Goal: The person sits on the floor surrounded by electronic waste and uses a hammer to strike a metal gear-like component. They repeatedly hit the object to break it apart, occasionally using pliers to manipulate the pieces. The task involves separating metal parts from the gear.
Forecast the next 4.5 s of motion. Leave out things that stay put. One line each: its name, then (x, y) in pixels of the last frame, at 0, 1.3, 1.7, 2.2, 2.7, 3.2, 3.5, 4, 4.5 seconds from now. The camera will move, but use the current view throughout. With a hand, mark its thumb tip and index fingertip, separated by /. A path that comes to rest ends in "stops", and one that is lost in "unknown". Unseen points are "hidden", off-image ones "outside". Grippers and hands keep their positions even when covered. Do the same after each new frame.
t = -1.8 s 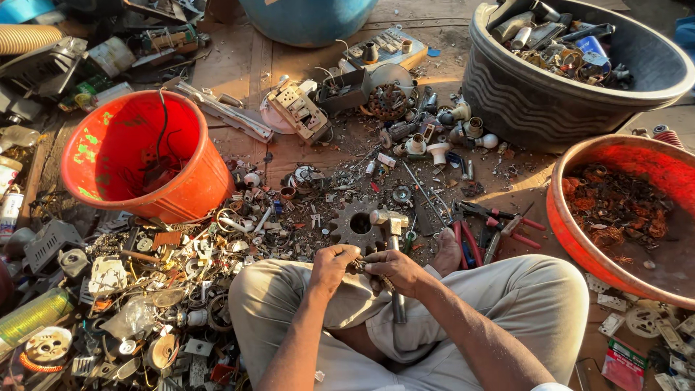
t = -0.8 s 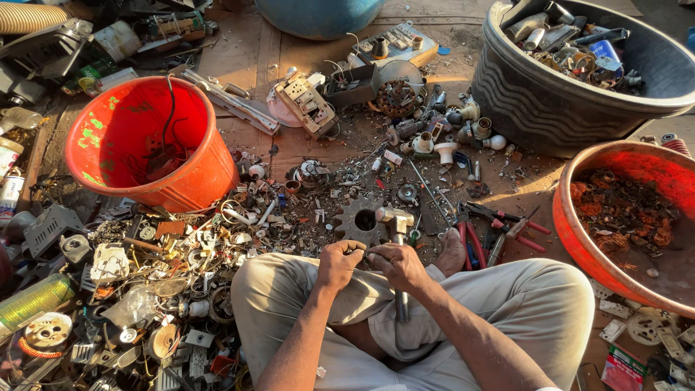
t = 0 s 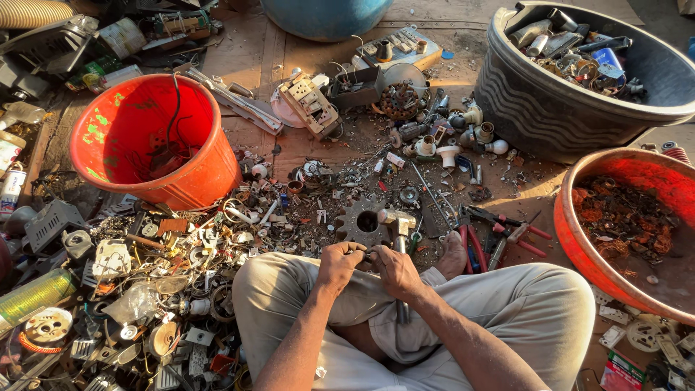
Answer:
small metal component with wire: (367, 254) (372, 248) (373, 244) (379, 246) (391, 243) (391, 244) (380, 252) (371, 274) (371, 277)
left hand: (363, 253)/(367, 251) (362, 250)/(368, 245) (363, 248)/(366, 238) (367, 242)/(364, 231) (381, 240)/(378, 230) (384, 247)/(381, 236) (371, 258)/(369, 246) (360, 279)/(355, 259) (363, 288)/(351, 256)
right hand: (375, 256)/(374, 254) (379, 245)/(375, 249) (385, 242)/(373, 240) (389, 247)/(370, 240) (398, 244)/(384, 241) (400, 244)/(384, 240) (394, 251)/(381, 242) (382, 278)/(379, 252) (377, 275)/(376, 252)

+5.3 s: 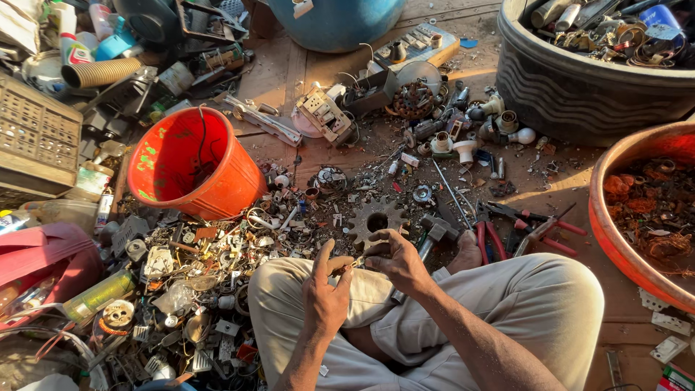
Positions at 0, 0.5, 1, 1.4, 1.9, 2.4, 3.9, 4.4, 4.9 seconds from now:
steel hammer: (426, 248) (426, 248) (426, 248) (426, 248) (426, 248) (426, 248) (379, 228) (384, 226) (384, 222)
small metal component with wire: (359, 262) (362, 254) (361, 254) (359, 260) (361, 258) (363, 254) (361, 233) (365, 232) (368, 231)
left hand: (350, 271)/(330, 241) (353, 264)/(350, 252) (351, 256)/(351, 253) (349, 259)/(352, 258) (348, 256)/(353, 259) (348, 254)/(355, 257) (363, 242)/(359, 242) stops
right hand: (369, 260)/(370, 240) (371, 254)/(376, 237) (368, 254)/(369, 239) (365, 259)/(365, 266) (371, 254)/(370, 263) (374, 247)/(368, 254) (383, 252)/(390, 225) (387, 250)/(394, 223) (385, 245)/(395, 219)

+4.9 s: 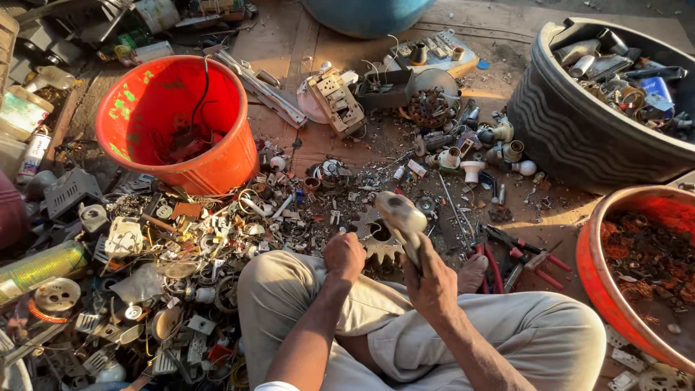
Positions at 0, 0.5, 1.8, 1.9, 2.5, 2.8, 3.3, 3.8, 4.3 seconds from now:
steel hammer: (410, 239) (405, 242) (431, 262) stops
small metal component with wire: (366, 236) (365, 239) (377, 276) (375, 279) (376, 287) (374, 287) (379, 286) (375, 283) (378, 275)
left hand: (357, 246)/(354, 247) (357, 242)/(353, 245) (361, 274)/(363, 280) (362, 272)/(363, 280) (366, 275)/(363, 283) (363, 274)/(363, 279) (371, 282)/(373, 286) (349, 264)/(372, 278) (358, 279)/(368, 275)
right hand: (404, 262)/(419, 236) (403, 264)/(414, 238) (393, 273)/(384, 269) (393, 284)/(382, 277) (387, 289)/(382, 295) (386, 293)/(376, 289) (396, 298)/(380, 286) (385, 289)/(378, 284) (388, 281)/(383, 274)

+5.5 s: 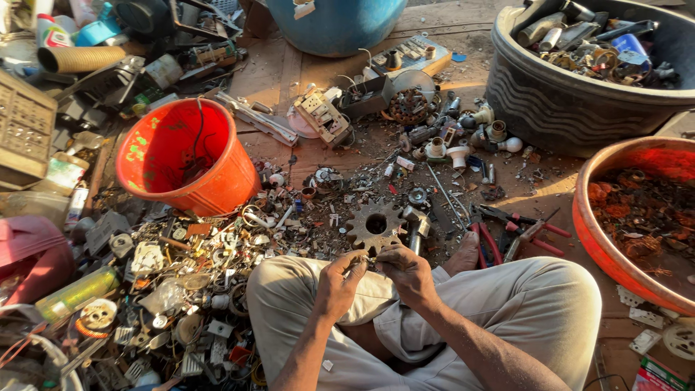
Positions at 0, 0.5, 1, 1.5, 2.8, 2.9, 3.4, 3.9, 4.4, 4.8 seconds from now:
steel hammer: (416, 243) (416, 243) (408, 249) (407, 223) (381, 236) (383, 229) (379, 231) (377, 231) (379, 232) (377, 242)
small metal component with wire: (369, 261) (367, 237) (368, 233) (370, 232) (365, 242) (365, 238) (363, 237) (360, 240) stops
left hand: (363, 266)/(363, 253) (353, 242)/(353, 240) (360, 240)/(352, 243) (359, 240)/(356, 247) (360, 242)/(356, 246) (361, 240)/(356, 244) (356, 239)/(353, 244) (355, 238)/(348, 244) (353, 238)/(347, 244) (352, 250)/(347, 250)
right hand: (378, 266)/(379, 261) (376, 232)/(376, 227) (401, 255)/(418, 241) (402, 240)/(410, 227) (389, 258)/(391, 228) (388, 249)/(393, 219) (385, 251)/(386, 222) (385, 252)/(385, 224) (386, 252)/(388, 223) (390, 265)/(387, 237)

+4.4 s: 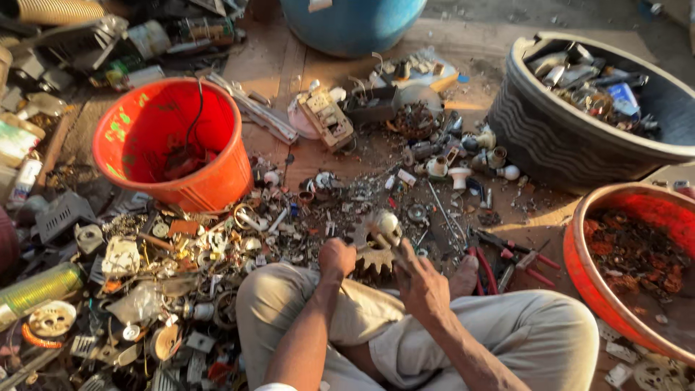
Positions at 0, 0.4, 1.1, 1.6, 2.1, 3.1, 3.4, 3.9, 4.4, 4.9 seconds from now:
steel hammer: (396, 250) (387, 258) (408, 261) stops
small metal component with wire: (357, 249) (356, 252) (370, 263) (381, 267) (382, 269) (378, 278) (378, 279) (374, 279) stops
left hand: (353, 247)/(345, 253) (349, 260)/(343, 259) (365, 253)/(374, 258) (366, 268)/(371, 266) (368, 272)/(371, 267) (371, 282)/(374, 280) (375, 282)/(375, 271) (370, 281)/(369, 273) (369, 283)/(365, 275) (365, 283)/(365, 271)
right hand: (398, 270)/(405, 241) (396, 283)/(395, 253) (391, 267)/(394, 242) (394, 257)/(386, 254) (395, 263)/(389, 252) (387, 267)/(384, 269) (381, 271)/(377, 275) (382, 276)/(376, 272) (377, 283)/(371, 276) (382, 276)/(379, 267)

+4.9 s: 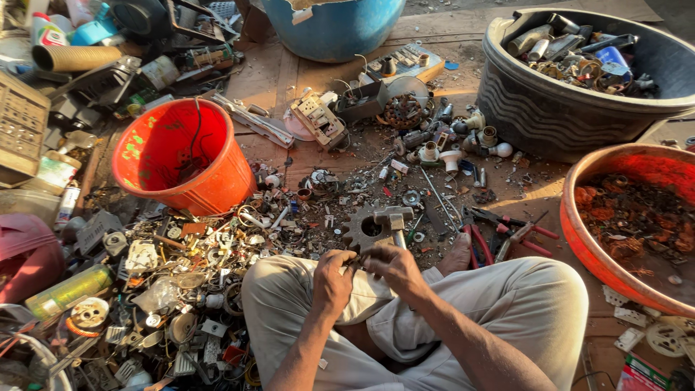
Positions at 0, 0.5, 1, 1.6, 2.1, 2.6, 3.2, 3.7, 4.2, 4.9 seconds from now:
small metal component with wire: (359, 261) (325, 235) (328, 240) (331, 242) (332, 240) (332, 243) (333, 246) (351, 255) (352, 259) (355, 267)
left hand: (353, 265)/(352, 254) (330, 232)/(327, 231) (334, 235)/(330, 234) (334, 241)/(332, 239) (337, 238)/(335, 237) (329, 232)/(336, 229) (328, 234)/(336, 231) (340, 239)/(347, 234) (341, 241)/(347, 234) (347, 249)/(350, 238)
right hand: (370, 258)/(367, 251) (404, 237)/(405, 233) (370, 302)/(363, 289) (369, 250)/(362, 236) (377, 252)/(379, 251) (352, 257)/(349, 247) (365, 279)/(363, 266) (359, 267)/(351, 267) (365, 266)/(356, 268) (364, 275)/(355, 277)

